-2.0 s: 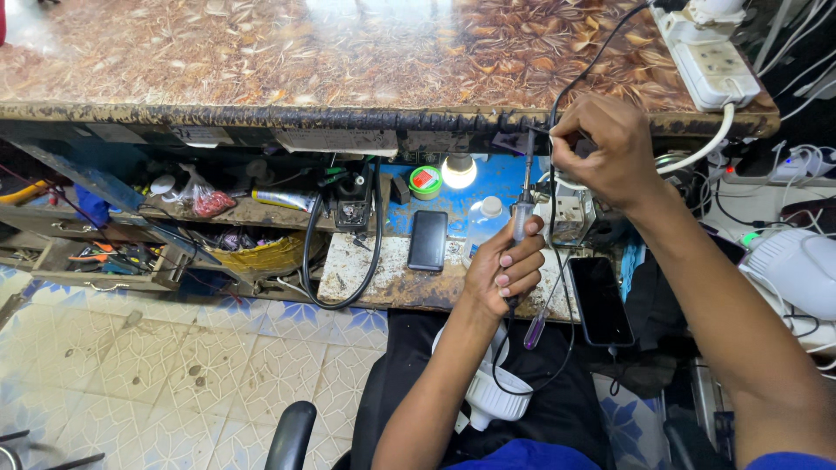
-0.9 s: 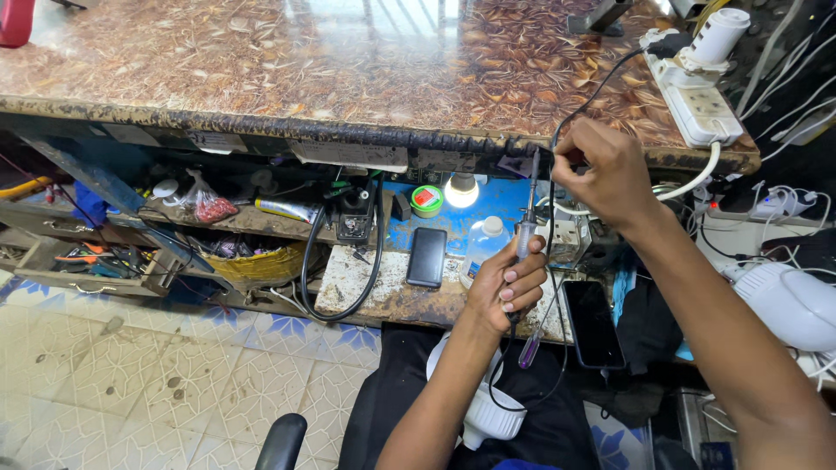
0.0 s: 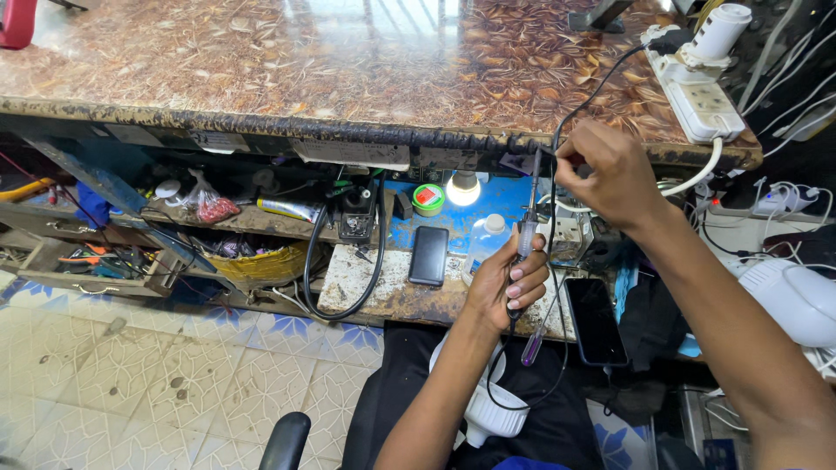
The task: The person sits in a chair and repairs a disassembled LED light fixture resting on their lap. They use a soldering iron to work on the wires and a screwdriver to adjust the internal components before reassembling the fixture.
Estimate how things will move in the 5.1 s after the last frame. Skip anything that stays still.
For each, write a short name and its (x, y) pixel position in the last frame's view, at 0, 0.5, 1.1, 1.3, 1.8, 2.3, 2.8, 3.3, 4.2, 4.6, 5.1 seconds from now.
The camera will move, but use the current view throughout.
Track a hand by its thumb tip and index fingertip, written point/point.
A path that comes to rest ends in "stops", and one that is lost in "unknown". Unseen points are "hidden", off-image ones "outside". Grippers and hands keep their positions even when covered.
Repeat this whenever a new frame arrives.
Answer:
soldering iron: (528, 234) (527, 236) (527, 243) (530, 246) (537, 252) (531, 260) (529, 262) (527, 263) (522, 275) stops
small thin metal blade: (549, 150) (553, 160) (559, 172) (579, 155) (596, 170) (595, 189) (590, 195) (589, 189) (600, 187) (584, 199) (587, 204)
left hand: (520, 232)/(538, 242) (513, 228)/(541, 248) (530, 247)/(525, 252) (534, 251)/(527, 255) (552, 260)/(524, 257) (548, 266)/(516, 264) (548, 268)/(515, 266) (547, 269)/(515, 266) (540, 279)/(514, 277) (527, 281)/(512, 280) (524, 281)/(511, 282)
right hand: (560, 159)/(561, 160) (584, 141)/(587, 147) (574, 175)/(573, 177) (594, 163)/(590, 166) (617, 175)/(615, 176) (606, 193)/(605, 199) (599, 197)/(600, 202) (599, 193)/(601, 199) (615, 188)/(614, 192) (597, 205)/(596, 208) (599, 212)/(599, 215)

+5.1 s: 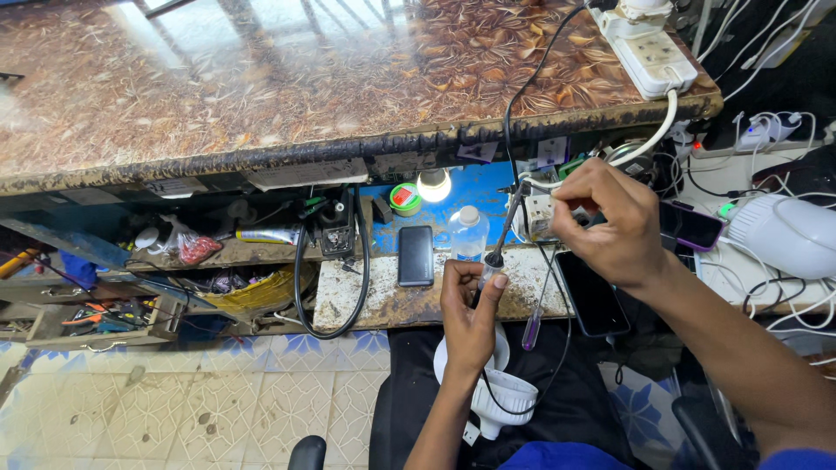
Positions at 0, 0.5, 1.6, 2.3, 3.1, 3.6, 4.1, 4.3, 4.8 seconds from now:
soldering iron: (491, 269) (500, 273) (500, 272) (504, 274) (429, 279) (432, 280) (465, 283) (476, 272) (601, 217)
left hand: (496, 274)/(486, 277) (506, 280)/(491, 277) (503, 278)/(495, 275) (504, 281)/(500, 284) (433, 283)/(434, 282) (439, 288)/(440, 286) (478, 294)/(469, 284) (480, 299)/(480, 289) (451, 335)/(458, 330)
right hand: (554, 194)/(553, 198) (555, 189)/(556, 193) (563, 192)/(564, 195) (566, 199)/(576, 206) (499, 274)/(494, 268) (507, 274)/(495, 265) (501, 312)/(491, 294) (512, 301)/(505, 269) (600, 261)/(610, 223)

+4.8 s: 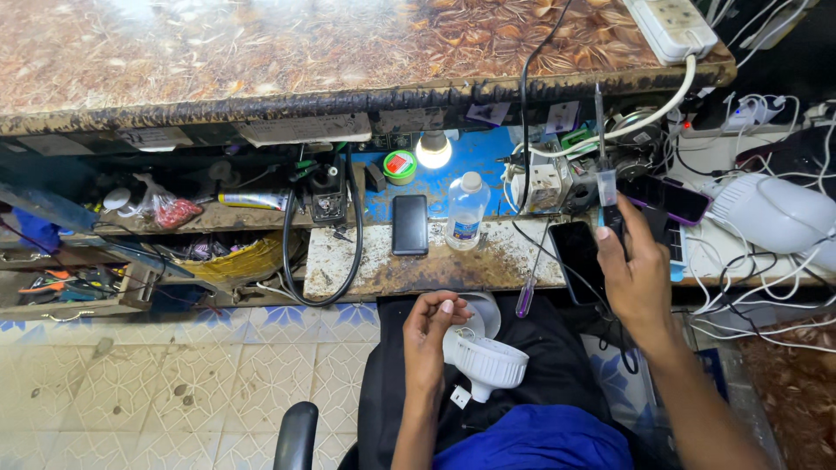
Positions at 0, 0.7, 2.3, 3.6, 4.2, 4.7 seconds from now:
soldering iron: (606, 185) (619, 212) hidden hidden hidden hidden
white ribbed bulb housing: (495, 363) (495, 363) (490, 359) (482, 403) (482, 417) (483, 409)
round LED plate: (460, 342) (460, 342) (452, 314) (433, 391) (441, 425) (443, 402)
left hand: (451, 302)/(457, 297) (449, 311)/(456, 307) (474, 345)/(472, 346) (479, 398)/(481, 387) (505, 446)/(483, 403) (481, 428)/(491, 406)
right hand: (604, 228)/(614, 192) (618, 260)/(619, 226) (534, 257)/(519, 240) (516, 416)/(498, 360) (509, 414)/(496, 376) (506, 402)/(496, 370)

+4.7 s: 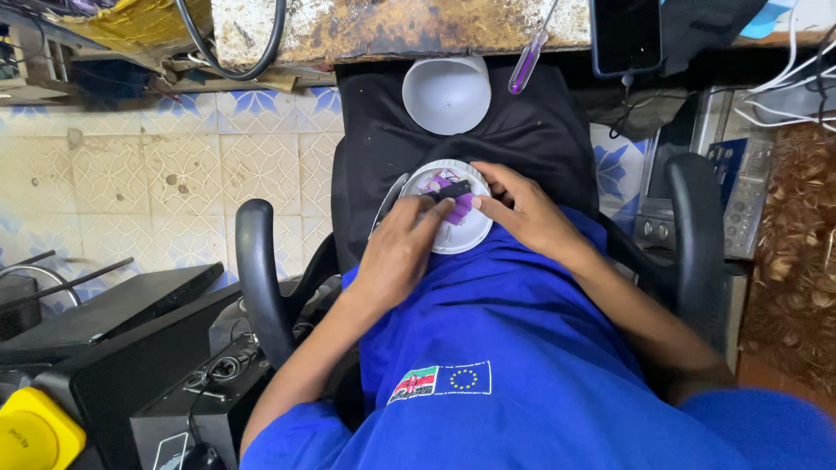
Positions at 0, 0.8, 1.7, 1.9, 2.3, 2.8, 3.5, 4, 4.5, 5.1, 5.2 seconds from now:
white ribbed bulb housing: (448, 206) (441, 189) (448, 185) (445, 188) (436, 179) (439, 184) (448, 187) (462, 179) (468, 186) (464, 195) (463, 197)
round LED plate: (389, 202) (375, 169) (375, 152) (375, 146) (390, 138) (376, 177) (393, 163) (441, 129) (454, 135) (448, 144) (448, 145)
purple battery pack: (456, 205) (446, 190) (443, 189) (442, 189) (436, 176) (438, 180) (439, 181) (466, 170) (472, 176) (470, 182) (467, 184)
left hand: (439, 228)/(454, 205) (424, 207)/(459, 134) (403, 169)/(414, 137) (387, 181)/(387, 155) (445, 239)/(407, 191) (442, 204)/(410, 168) (450, 196)/(429, 164) (495, 194)/(457, 142) (483, 193)/(473, 156) (484, 192)/(471, 163) (481, 192)/(471, 168)
right hand: (476, 200)/(471, 163) (458, 163)/(446, 147) (476, 177)/(465, 156) (473, 187)/(467, 151) (471, 208)/(483, 153) (464, 219)/(479, 155) (464, 198)/(473, 141) (492, 159)/(484, 131) (503, 180)/(487, 138) (497, 185)/(473, 142) (497, 186)/(472, 145)

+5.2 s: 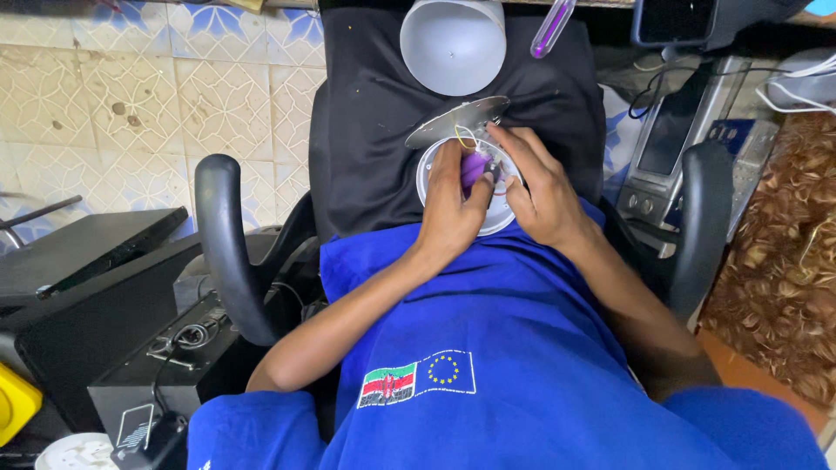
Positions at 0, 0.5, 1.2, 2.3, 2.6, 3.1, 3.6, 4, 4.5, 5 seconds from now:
white ribbed bulb housing: (469, 184) (470, 186) (468, 183) (469, 190) (465, 189) (467, 196) (465, 201) (468, 201) (462, 190) (458, 186)
round LED plate: (457, 121) (457, 127) (453, 128) (469, 122) (479, 124) (484, 136) (487, 141) (495, 142) (480, 132) (466, 130)
purple battery pack: (474, 167) (477, 171) (471, 174) (474, 174) (480, 178) (490, 184) (490, 187) (490, 190) (481, 182) (478, 179)
purple-handled screwdriver: (566, 4) (566, 4) (566, 4) (566, 4) (575, 5) (635, 252) (548, 232) (555, 238) (546, 252) (555, 249)
left hand: (488, 178)/(480, 149) (498, 185)/(479, 151) (503, 192)/(477, 156) (490, 164)/(484, 170) (491, 166)/(481, 166) (485, 174)/(480, 180) (489, 179)/(482, 178) (486, 180)/(485, 163) (474, 168)/(474, 160) (468, 162)/(465, 163)
right hand: (510, 178)/(487, 127) (515, 179)/(490, 129) (509, 178)/(488, 128) (529, 120)/(540, 78) (578, 33)/outside (629, 293)/(656, 287) (548, 249)/(569, 244) (577, 271)/(578, 270) (525, 305)/(522, 312) (515, 303)/(530, 320)

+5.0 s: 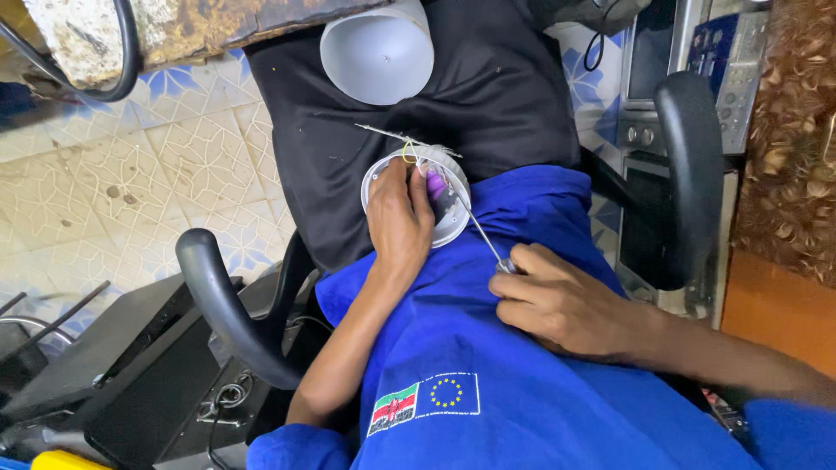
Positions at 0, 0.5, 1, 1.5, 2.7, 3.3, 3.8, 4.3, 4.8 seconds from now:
purple-handled screwdriver: (503, 265) (512, 266) (518, 268) (527, 266) (527, 239) (507, 223) (517, 231) (525, 229) (533, 235)
left hand: (419, 170)/(418, 172) (419, 168)/(417, 179) (418, 167)/(417, 175) (420, 168)/(418, 174) (427, 185)/(427, 181) (415, 176)/(417, 174) (410, 175)/(410, 190) (412, 173)/(416, 187) (414, 174)/(417, 191)
right hand: (494, 313)/(517, 322) (504, 314)/(520, 320) (513, 319)/(518, 319) (529, 316)/(532, 323) (559, 264)/(536, 222) (512, 261)/(501, 217) (511, 254)/(498, 216) (517, 251)/(500, 218) (522, 251)/(506, 218)

